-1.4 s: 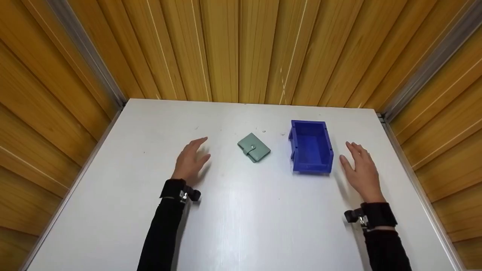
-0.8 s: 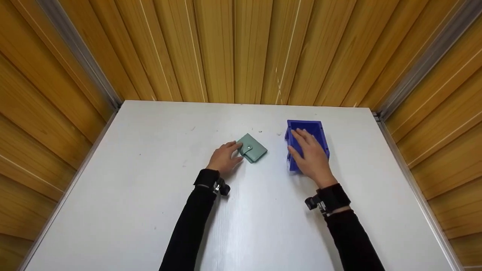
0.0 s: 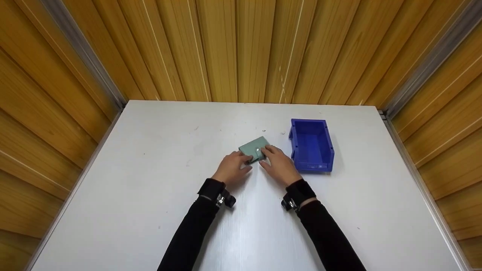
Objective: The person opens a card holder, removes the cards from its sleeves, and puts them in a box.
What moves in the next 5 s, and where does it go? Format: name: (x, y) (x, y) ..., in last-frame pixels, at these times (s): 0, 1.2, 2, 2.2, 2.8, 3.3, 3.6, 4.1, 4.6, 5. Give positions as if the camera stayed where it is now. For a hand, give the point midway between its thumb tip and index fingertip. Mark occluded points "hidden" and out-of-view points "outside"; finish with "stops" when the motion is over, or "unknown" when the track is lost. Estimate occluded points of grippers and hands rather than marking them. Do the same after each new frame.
green card holder: (255, 149) (259, 161) (258, 157) stops
left hand: (256, 165) (255, 164) (256, 158) (256, 157) (257, 158) (254, 157) (253, 157) (257, 152) (266, 157) (264, 151)
right hand: (265, 157) (265, 160) (265, 158) (265, 155) (268, 157) (281, 157) (283, 162) stops

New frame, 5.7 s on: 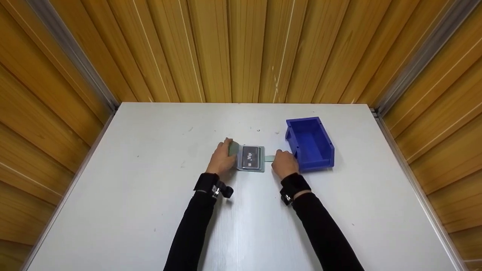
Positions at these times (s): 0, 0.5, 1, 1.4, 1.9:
left hand: (238, 148) (234, 157) stops
right hand: (282, 162) (282, 162) (282, 159) (260, 157) unknown

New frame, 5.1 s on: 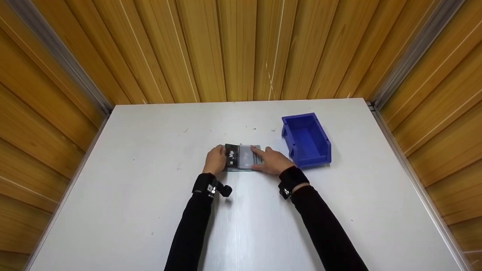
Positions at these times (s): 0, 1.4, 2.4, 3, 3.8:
black VIP card: (232, 156) (230, 145) (242, 150) (247, 148) hidden
left hand: (229, 154) (227, 144) (240, 149) (238, 150) unknown
right hand: (254, 160) (255, 158) (249, 146) (253, 144) unknown

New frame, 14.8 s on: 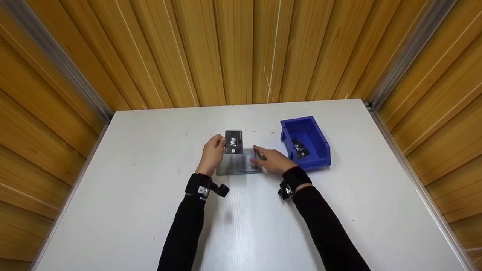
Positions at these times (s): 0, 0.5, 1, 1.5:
black VIP card: (233, 142) (241, 147) (243, 148) (253, 141)
left hand: (229, 144) (238, 149) (239, 150) (235, 154)
right hand: (255, 155) (249, 139) (250, 143) (261, 136)

